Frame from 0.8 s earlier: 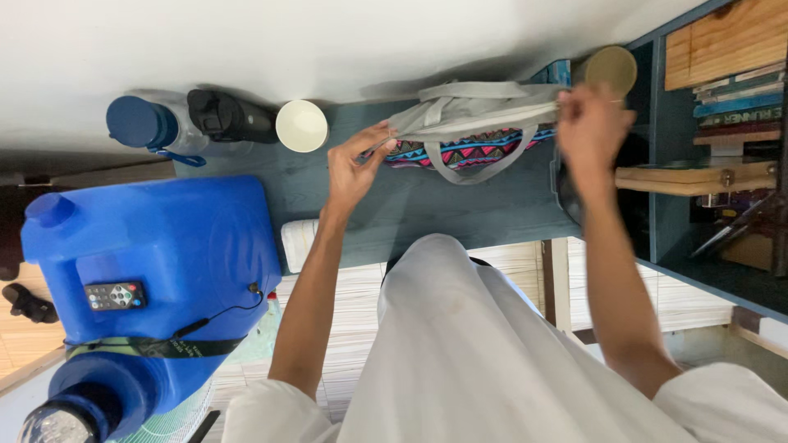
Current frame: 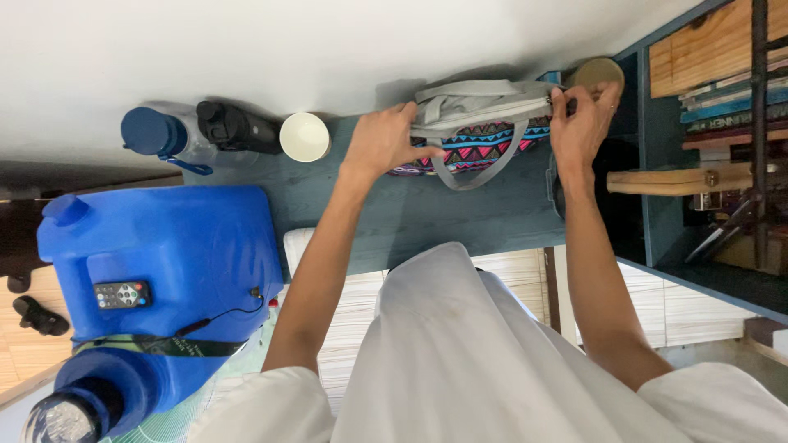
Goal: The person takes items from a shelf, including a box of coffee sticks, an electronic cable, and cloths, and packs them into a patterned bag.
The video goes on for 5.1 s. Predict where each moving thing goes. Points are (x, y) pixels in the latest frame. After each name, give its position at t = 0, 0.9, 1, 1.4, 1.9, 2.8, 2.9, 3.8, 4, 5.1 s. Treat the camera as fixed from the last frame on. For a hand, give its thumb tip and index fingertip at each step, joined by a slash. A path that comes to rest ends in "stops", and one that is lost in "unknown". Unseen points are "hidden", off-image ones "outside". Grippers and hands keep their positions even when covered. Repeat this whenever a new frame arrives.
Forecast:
colorful patterned bag with grey handles: (474, 133) (476, 132) (476, 134) (475, 146) (481, 198) (504, 253) (504, 253) (489, 230) (481, 230) hidden
left hand: (440, 150)/(409, 121) (436, 96)/(422, 95) (436, 103)/(415, 92) (432, 90)/(423, 76) (452, 55)/(446, 43) (480, 103)/(495, 76) (453, 53)/(488, 27) (523, 46)/(542, 11) (505, 55)/(502, 19) (429, 74)/(399, 49)
right hand: (553, 93)/(567, 101) (525, 146)/(533, 145) (499, 158)/(508, 153) (522, 166)/(491, 170) (545, 129)/(538, 151) (624, 118)/(563, 106) (622, 121)/(557, 109) (638, 61)/(554, 35) (637, 27)/(558, 36) unknown

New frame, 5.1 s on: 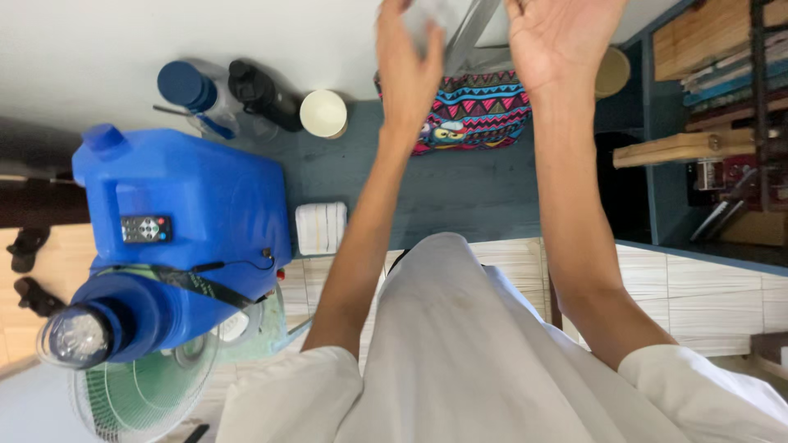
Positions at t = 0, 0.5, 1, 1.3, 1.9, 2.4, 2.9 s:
colorful patterned bag with grey handles: hidden (431, 102) (413, 82) (433, 82) (408, 144) (379, 211) (379, 211)
left hand: (436, 26)/(411, 2) (432, 142)/(369, 114) (422, 139)/(360, 114) (418, 138)/(368, 140) (380, 168)/(384, 165) (323, 251)/(294, 231) (342, 247)/(308, 230)

